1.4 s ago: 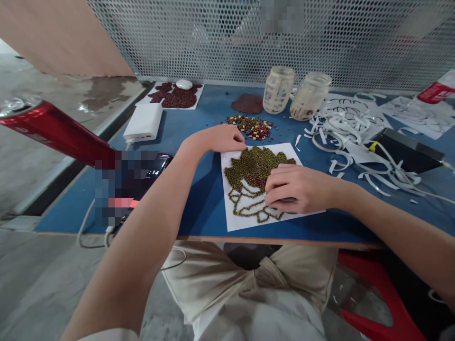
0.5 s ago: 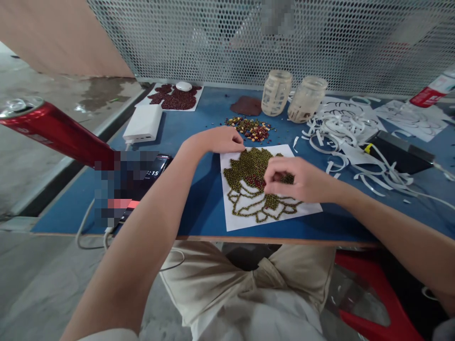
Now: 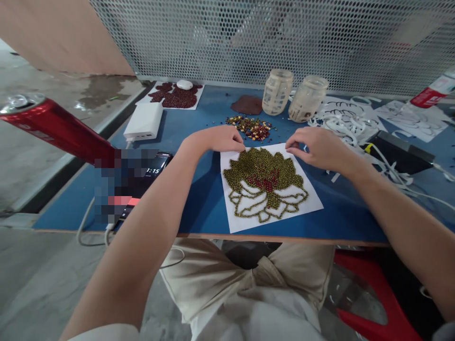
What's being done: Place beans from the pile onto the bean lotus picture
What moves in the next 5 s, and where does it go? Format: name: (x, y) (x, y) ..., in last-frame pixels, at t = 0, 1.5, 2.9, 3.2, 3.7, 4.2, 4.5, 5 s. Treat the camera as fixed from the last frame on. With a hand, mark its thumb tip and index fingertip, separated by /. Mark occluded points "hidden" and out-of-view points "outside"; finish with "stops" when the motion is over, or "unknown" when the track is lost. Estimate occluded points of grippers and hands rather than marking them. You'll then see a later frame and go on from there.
right hand: (289, 149)/(286, 150) (266, 208)/(270, 208) (272, 139)/(272, 142) (276, 135)/(275, 137) (278, 138)/(279, 140) (273, 157)/(276, 159) (268, 207)/(272, 211) (268, 206)/(274, 209)

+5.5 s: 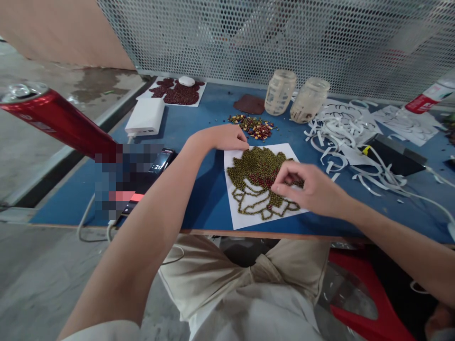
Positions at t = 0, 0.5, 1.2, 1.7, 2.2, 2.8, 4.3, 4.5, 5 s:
small red bean: hidden hidden hidden hidden hidden (259, 137) (273, 205) stops
right hand: (273, 186)/(279, 188) (266, 139)/(265, 140) (265, 134)/(261, 135) (263, 139)/(261, 140) (263, 134)/(262, 136) (259, 137)/(259, 139) (271, 205)/(278, 203) (268, 208)/(276, 206) (276, 163)/(284, 165)

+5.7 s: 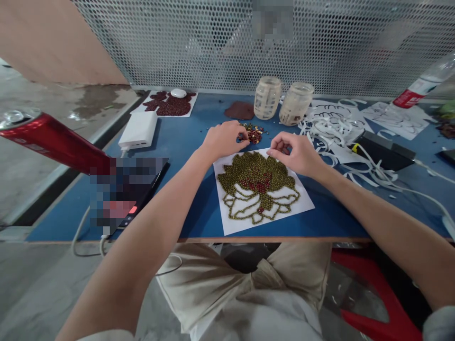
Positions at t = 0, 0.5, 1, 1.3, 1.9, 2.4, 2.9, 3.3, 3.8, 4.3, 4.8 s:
small red bean: hidden hidden hidden (256, 145) (267, 143) (271, 144) (280, 146) (286, 148) (285, 150) (266, 209) (264, 210)
left hand: (248, 142)/(246, 141) (254, 141)/(252, 143) (252, 144)/(253, 145) (252, 148)/(254, 149) (266, 143)/(262, 149) (261, 144)/(260, 149) (249, 142)/(251, 142) (240, 141)/(240, 141) (237, 150)/(238, 151) stops
right hand: (266, 153)/(274, 153) (267, 152)/(271, 149) (268, 150)/(264, 148) (268, 151)/(264, 151) (267, 148)/(266, 143) (274, 145)/(272, 147) (280, 149)/(281, 151) (287, 149)/(287, 151) (286, 152)/(288, 153) (265, 209)/(270, 214) (265, 211)/(273, 213)

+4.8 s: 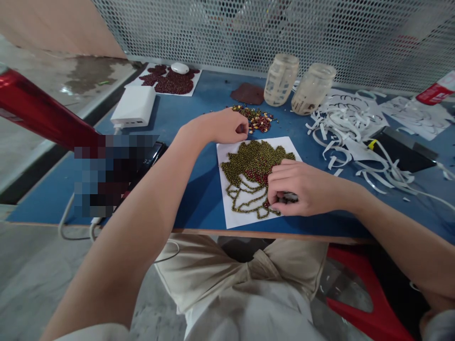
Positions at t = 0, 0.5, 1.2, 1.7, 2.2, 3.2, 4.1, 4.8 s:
small red bean: hidden hidden hidden hidden (245, 126) (278, 196) (276, 197) hidden
left hand: (242, 138)/(245, 138) (241, 140)/(245, 138) (241, 139)/(245, 138) (242, 122)/(243, 119) (244, 128)/(244, 127) (276, 194)/(268, 201) (270, 195)/(267, 195) (251, 150)/(242, 149)
right hand: (272, 206)/(280, 208) (272, 206)/(278, 200) (266, 208)/(278, 197) (282, 145)/(294, 150) (282, 143)/(292, 149) (284, 141)/(283, 144) (283, 149)/(284, 152) (271, 213)/(282, 200)

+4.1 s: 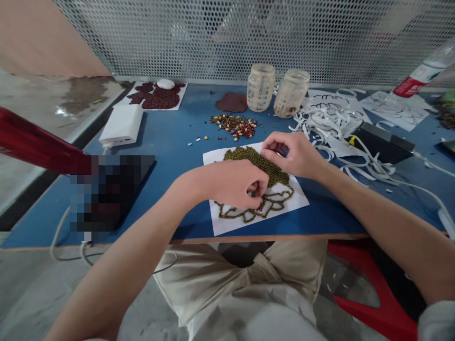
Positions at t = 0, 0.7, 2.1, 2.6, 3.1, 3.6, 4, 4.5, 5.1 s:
small red bean: hidden hidden hidden (220, 134) (242, 134) (259, 142) (275, 142) (280, 145) (266, 207)
left hand: (254, 200)/(251, 200) (235, 158)/(226, 157) (226, 134)/(217, 141) (218, 139)/(217, 137) (239, 141)/(238, 144) (261, 145)/(257, 151) (246, 138)/(245, 141) (232, 137)/(233, 138) (235, 137)/(231, 141)
right hand: (264, 155)/(266, 157) (257, 217)/(267, 203) (258, 171)/(281, 174) (261, 171)/(281, 172) (261, 155)/(262, 152) (263, 145)/(258, 148) (276, 145)/(277, 146) (281, 146)/(281, 149) (267, 207)/(273, 212)

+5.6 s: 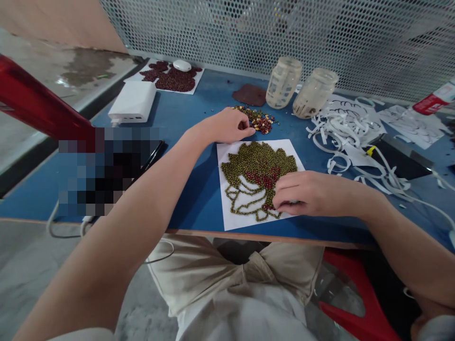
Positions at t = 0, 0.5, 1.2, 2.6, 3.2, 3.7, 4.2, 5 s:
small red bean: hidden hidden hidden (291, 146) (292, 148) (291, 152) (279, 206) (277, 208)
left hand: (253, 133)/(245, 137) (253, 133)/(245, 138) (240, 126)/(236, 125) (261, 127)/(259, 132) (252, 134)/(252, 138) stops
right hand: (278, 208)/(283, 214) (274, 207)/(286, 204) (280, 179)/(286, 177) (288, 146)/(288, 149) (293, 150)/(291, 152) (293, 158)/(292, 160) (283, 203)/(288, 212) (280, 199)/(288, 196)

